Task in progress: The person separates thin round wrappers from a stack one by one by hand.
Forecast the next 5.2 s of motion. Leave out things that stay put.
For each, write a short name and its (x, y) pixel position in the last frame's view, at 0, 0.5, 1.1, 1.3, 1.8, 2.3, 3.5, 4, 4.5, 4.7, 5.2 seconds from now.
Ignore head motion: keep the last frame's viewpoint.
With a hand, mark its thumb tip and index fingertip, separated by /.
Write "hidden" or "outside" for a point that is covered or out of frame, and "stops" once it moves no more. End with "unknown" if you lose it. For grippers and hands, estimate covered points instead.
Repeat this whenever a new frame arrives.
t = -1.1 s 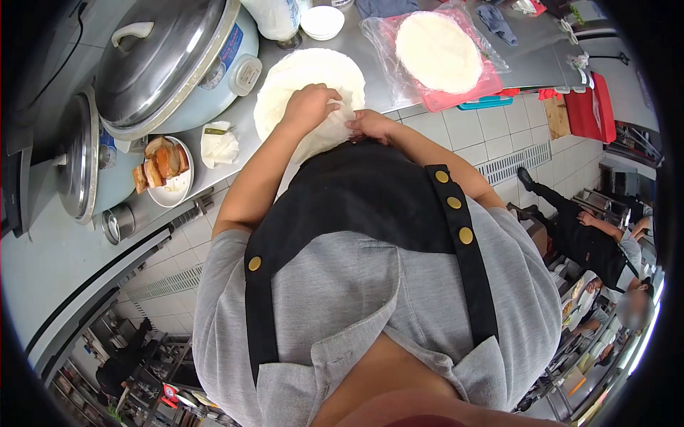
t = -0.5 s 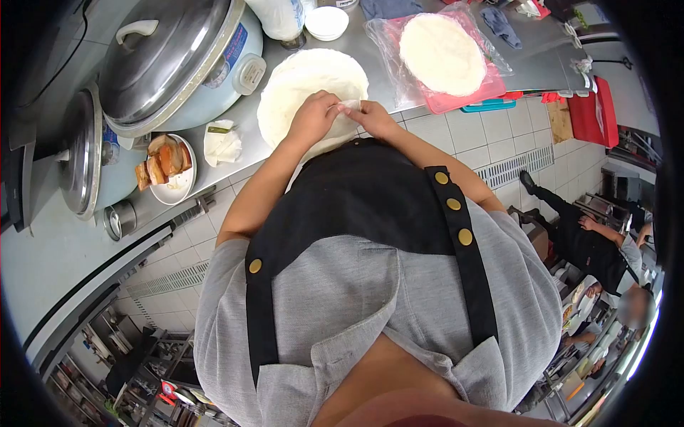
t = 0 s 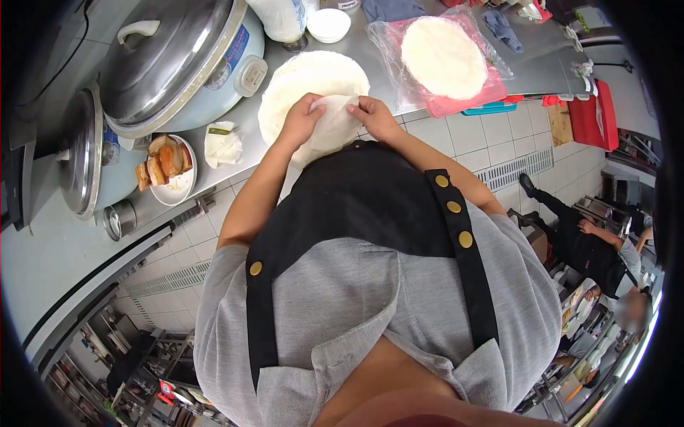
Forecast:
thin round white wrapper: (332, 121) (333, 109) (331, 110) (329, 104) (328, 103) (345, 93) (390, 82) (419, 22) (440, 58) stops
left hand: (325, 105)/(325, 103) (329, 97)/(320, 93) (322, 105)/(321, 102) (309, 97)/(310, 88) (308, 116)/(313, 98) (284, 110)/(285, 93) (256, 121)/(252, 108) (257, 114)/(253, 103) (270, 122)/(268, 112) (272, 126)/(268, 116) (260, 137)/(254, 128)
right hand: (348, 108)/(348, 112) (351, 107)/(351, 111) (345, 104)/(348, 102) (343, 107)/(348, 85) (352, 112)/(341, 99) (392, 105)/(382, 91) (422, 76)/(403, 61) (470, 37)/outside (474, 81)/(481, 57) (474, 83)/(481, 56) (408, 77)/(417, 51)

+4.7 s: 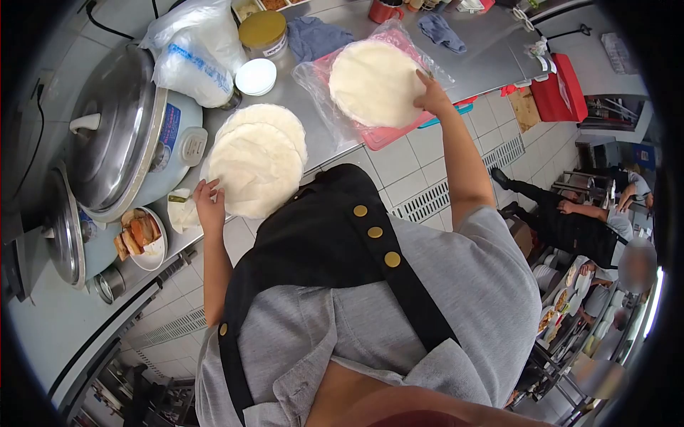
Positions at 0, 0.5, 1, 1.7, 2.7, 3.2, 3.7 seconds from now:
thin round white wrapper: (252, 171) (250, 172) (253, 167) (272, 166) (379, 83) stops
left hand: (221, 190)/(216, 181) (213, 201)/(207, 193) (216, 185)/(202, 186) (271, 173)/(268, 159) (351, 114)/(370, 104) (257, 173)/(248, 162) (280, 183)/(259, 165)
right hand: (413, 102)/(417, 70) (340, 114)/(345, 85) (305, 141)/(298, 109) (289, 185)/(268, 133) (409, 114)/(399, 105) (299, 153)/(296, 147) (269, 154)/(273, 156)

